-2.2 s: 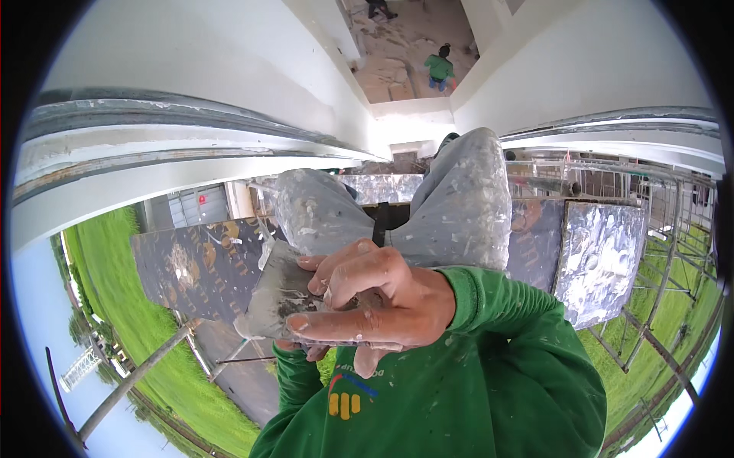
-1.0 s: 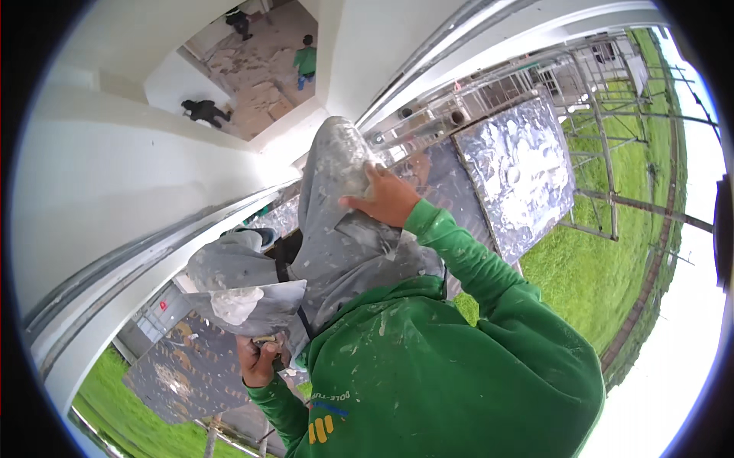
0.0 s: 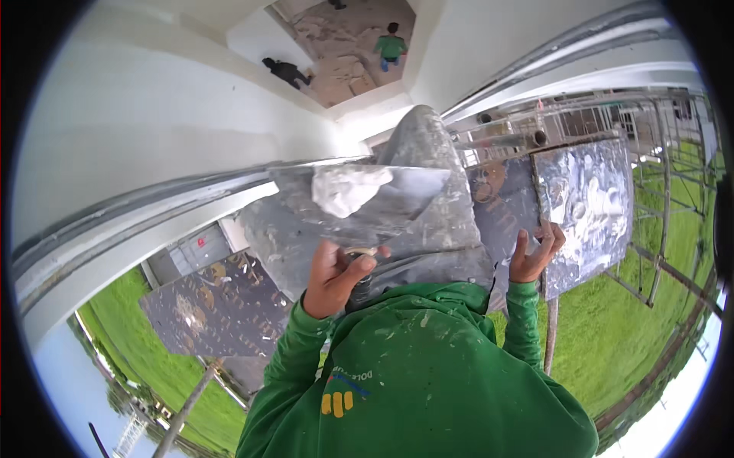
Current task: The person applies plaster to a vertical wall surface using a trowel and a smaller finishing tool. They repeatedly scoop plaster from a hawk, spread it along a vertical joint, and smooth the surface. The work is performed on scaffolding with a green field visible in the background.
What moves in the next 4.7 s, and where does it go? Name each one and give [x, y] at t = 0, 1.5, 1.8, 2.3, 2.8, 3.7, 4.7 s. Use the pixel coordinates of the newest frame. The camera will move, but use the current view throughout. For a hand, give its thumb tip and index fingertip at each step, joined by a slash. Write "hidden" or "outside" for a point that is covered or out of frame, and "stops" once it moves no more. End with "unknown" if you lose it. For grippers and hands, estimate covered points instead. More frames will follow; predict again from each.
large black-handled plastering trowel: [359, 200] [453, 140] [453, 136] [451, 135] stops
left hand: [372, 258]/[365, 245] [284, 162]/[282, 167] stops
right hand: [518, 233]/[540, 216] [439, 200]/[441, 191] stops

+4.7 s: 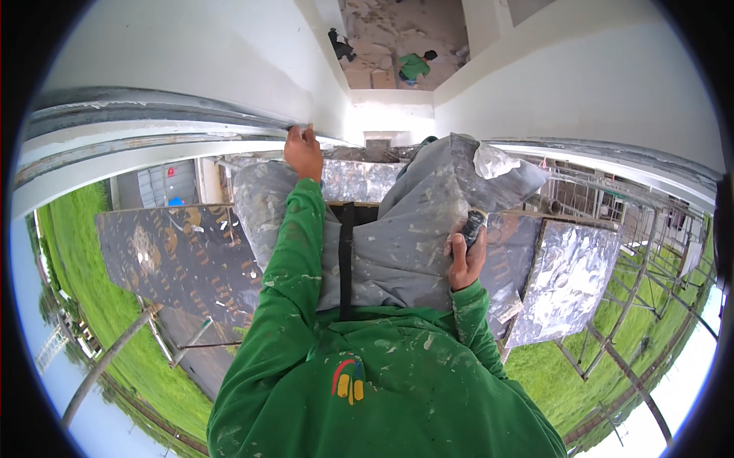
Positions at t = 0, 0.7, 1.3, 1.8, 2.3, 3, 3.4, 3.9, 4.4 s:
large black-handled plastering trowel: [491, 177] [492, 177] [495, 178] [497, 177] [498, 176] [481, 172] [430, 178] [442, 194] [457, 236]
small rectangular metal scraper: [505, 307] [505, 307] [505, 307] [505, 307] [505, 307] [505, 307] [505, 307] [501, 297] [536, 283]
left hand: [311, 127]/[307, 135] [311, 127]/[306, 134] [311, 126]/[307, 133] [310, 127]/[306, 131] [309, 130]/[307, 130] [377, 191]/[374, 161] [439, 243]/[444, 227] [423, 237]/[420, 233] [431, 262]/[428, 259]
right hand: [459, 234]/[462, 223] [459, 234]/[464, 222] [461, 234]/[464, 221] [463, 232]/[466, 220] [463, 232]/[468, 218] [453, 242]/[456, 223] [424, 272]/[443, 244] [494, 293]/[502, 312] [541, 287]/[534, 283]

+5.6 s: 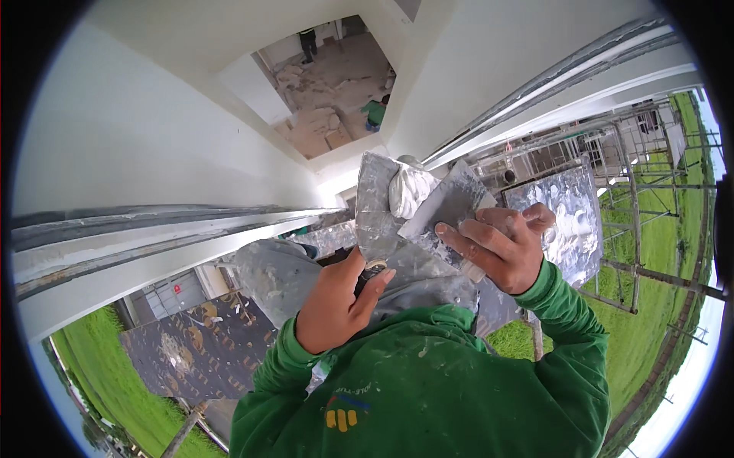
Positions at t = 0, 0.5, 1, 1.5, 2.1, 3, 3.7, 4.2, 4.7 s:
large black-handled plastering trowel: [396, 220] [267, 300] [285, 298] [289, 295] [288, 294] [289, 286] [258, 325] [265, 324] [284, 307]
small rectangular metal scraper: [450, 215] [317, 188] [292, 194] [281, 182] [287, 192] [156, 166] [309, 183] [285, 188] [225, 169]
left hand: [382, 279]/[380, 253] [291, 325]/[293, 324] [307, 321]/[309, 322] [308, 316]/[312, 318] [308, 315]/[311, 317] [306, 313]/[310, 313] [267, 365]/[262, 334] [277, 364]/[276, 338] [291, 351]/[291, 323]
right hand: [480, 255]/[450, 231] [318, 178]/[322, 181] [287, 187]/[297, 188] [282, 180]/[289, 185] [282, 191]/[286, 191] [159, 178]/[159, 172] [308, 183]/[310, 182] [279, 189]/[281, 185] [225, 169]/[218, 170]

